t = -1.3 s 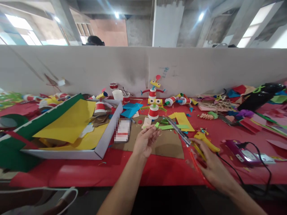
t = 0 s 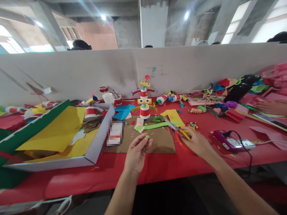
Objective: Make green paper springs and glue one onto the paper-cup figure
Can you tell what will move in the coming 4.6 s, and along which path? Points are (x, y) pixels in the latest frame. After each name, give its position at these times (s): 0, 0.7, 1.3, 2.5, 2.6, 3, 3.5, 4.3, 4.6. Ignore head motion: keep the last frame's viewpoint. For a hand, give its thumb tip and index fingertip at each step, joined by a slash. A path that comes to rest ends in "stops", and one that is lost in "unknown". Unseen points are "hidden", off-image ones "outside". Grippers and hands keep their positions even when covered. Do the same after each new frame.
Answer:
small folded green paper spring: (148, 137) (142, 135) (154, 146) (151, 134) (151, 134) (155, 137) (156, 140) (157, 140) (153, 139)
yellow-handled scissors: (178, 132) (169, 115) (172, 116) stops
left hand: (148, 138)/(147, 133) (141, 136)/(144, 130) (151, 143)/(152, 128) (149, 138)/(149, 135) (149, 138)/(148, 135) (156, 142)/(153, 136) (158, 143)/(154, 135) (156, 142)/(154, 138) (153, 141)/(151, 137)
right hand: (179, 134)/(179, 128) (164, 120)/(163, 118) (156, 140)/(152, 140) (164, 143)/(162, 136) (164, 144)/(162, 138) (163, 139)/(160, 132) (160, 139)/(157, 137) (161, 142)/(158, 137) (184, 138)/(181, 132)

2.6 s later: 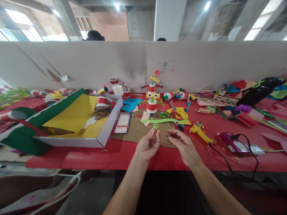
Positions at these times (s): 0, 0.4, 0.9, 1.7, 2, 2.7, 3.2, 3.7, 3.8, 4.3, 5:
small folded green paper spring: (156, 127) (160, 129) (161, 132) (162, 133) (158, 132) stops
yellow hot glue gun: (199, 131) (199, 131) (199, 131) (199, 131) (199, 131) (201, 131) (185, 138) (184, 138) (185, 138) (185, 137) (198, 135)
left hand: (154, 131)/(154, 128) (161, 134)/(158, 129) (163, 135)/(160, 128) (161, 134)/(159, 131) (158, 134)/(156, 130) (155, 133)/(154, 130) (158, 136)/(155, 132) (159, 136)/(157, 132) (159, 136)/(157, 132) (158, 136)/(156, 131) (156, 136)/(156, 132)
right hand: (169, 137)/(167, 132) (169, 132)/(166, 126) (165, 132)/(163, 130) (166, 136)/(163, 131) (189, 135)/(186, 129) (195, 138)/(193, 138) (182, 145)/(180, 150) (181, 144)/(180, 150) (181, 144)/(181, 151) (182, 143)/(184, 152) (178, 136)/(174, 130)

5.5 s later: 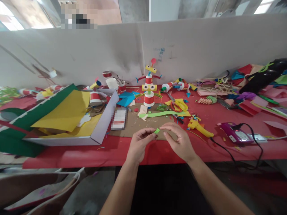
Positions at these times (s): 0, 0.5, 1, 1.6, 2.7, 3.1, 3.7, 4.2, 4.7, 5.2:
small folded green paper spring: (157, 131) (153, 132) hidden hidden hidden hidden hidden (154, 131) (152, 112) (155, 106)
left hand: (156, 134)/(155, 130) (154, 134)/(153, 129) (152, 131)/(156, 131) (152, 132)/(157, 134) (152, 132)/(156, 131) (144, 127)/(149, 123) (140, 125)/(145, 122) (137, 125)/(142, 120) (151, 119)/(151, 111) (154, 108)/(154, 105)
right hand: (166, 133)/(160, 130) (163, 137)/(155, 132) (170, 133)/(164, 130) (169, 136)/(164, 135) (160, 136)/(152, 133) (158, 137)/(152, 136) (159, 134)/(153, 137) (155, 134)/(152, 128) (153, 114)/(154, 109) (156, 108)/(157, 105)

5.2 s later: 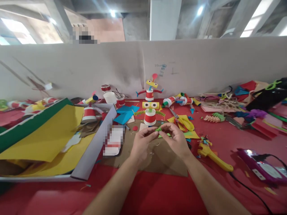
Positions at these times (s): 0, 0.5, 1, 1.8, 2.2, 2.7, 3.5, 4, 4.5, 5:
small folded green paper spring: (159, 129) (156, 129) (159, 131) (152, 128) (153, 128) (157, 132) (154, 131) (154, 131) (158, 133) (160, 134)
yellow hot glue gun: (211, 155) (211, 155) (211, 155) (211, 155) (211, 155) (211, 155) (208, 151) (201, 149) (192, 147) (187, 143)
left hand: (158, 132)/(157, 128) (154, 132)/(155, 131) (156, 133)/(157, 133) (151, 131)/(151, 129) (151, 131)/(152, 129) (156, 134)/(157, 132) (153, 132)/(151, 129) (154, 132)/(153, 131) (159, 135)/(157, 133) (160, 136)/(159, 132)
right hand: (161, 132)/(162, 128) (162, 133)/(159, 127) (161, 132)/(158, 128) (161, 132)/(159, 129) (160, 133)/(158, 129) (159, 136)/(156, 130) (205, 151)/(202, 141) unknown

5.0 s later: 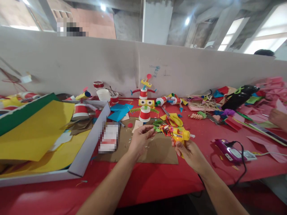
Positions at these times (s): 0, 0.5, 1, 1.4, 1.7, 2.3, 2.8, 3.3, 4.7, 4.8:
small folded green paper spring: (156, 128) (156, 128) (155, 128) (154, 127) (154, 128) hidden hidden hidden (145, 154) (145, 153)
yellow hot glue gun: (178, 134) (178, 135) (179, 135) (187, 137) (189, 140) (193, 145) stops
left hand: (156, 129)/(155, 127) (156, 130)/(154, 127) (156, 130)/(154, 127) (154, 128)/(153, 126) (154, 129)/(154, 127) (139, 153)/(146, 155) (145, 153)/(147, 154) (152, 163)/(150, 154) (130, 154)/(134, 146) (130, 154)/(134, 145)
right hand: (176, 141)/(172, 145) (175, 141)/(173, 146) (175, 141)/(179, 151) (187, 141)/(189, 141) (192, 145)/(192, 141) (175, 160)/(171, 150) (176, 161)/(172, 151) (174, 162)/(171, 153) (149, 157)/(144, 148) (146, 158)/(143, 149)

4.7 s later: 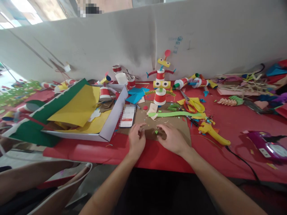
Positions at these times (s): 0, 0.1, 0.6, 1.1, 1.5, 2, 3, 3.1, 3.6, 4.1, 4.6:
small folded green paper spring: (157, 132) (156, 131) (156, 132) (162, 119) (166, 107) (168, 109) (165, 108) (164, 108) (166, 110) stops
yellow hot glue gun: (211, 131) (211, 131) (211, 131) (211, 131) (211, 131) (211, 131) (207, 129) (207, 128) (201, 124) (194, 121) (196, 121)
left hand: (142, 130)/(146, 124) (142, 130)/(146, 123) (143, 131)/(147, 125) (149, 128)/(149, 119) (163, 105)/(164, 106) (164, 109)/(168, 106) (164, 111)/(164, 107) (164, 110)/(163, 107) (166, 112)/(164, 110) stops
right hand: (159, 135)/(156, 127) (156, 135)/(155, 128) (157, 135)/(157, 133) (160, 122)/(160, 122) (168, 108)/(167, 108) (170, 110)/(167, 110) (213, 135)/(210, 126) (212, 134)/(211, 127) (196, 129)/(191, 139) (188, 128)/(186, 134) (188, 129)/(185, 132)

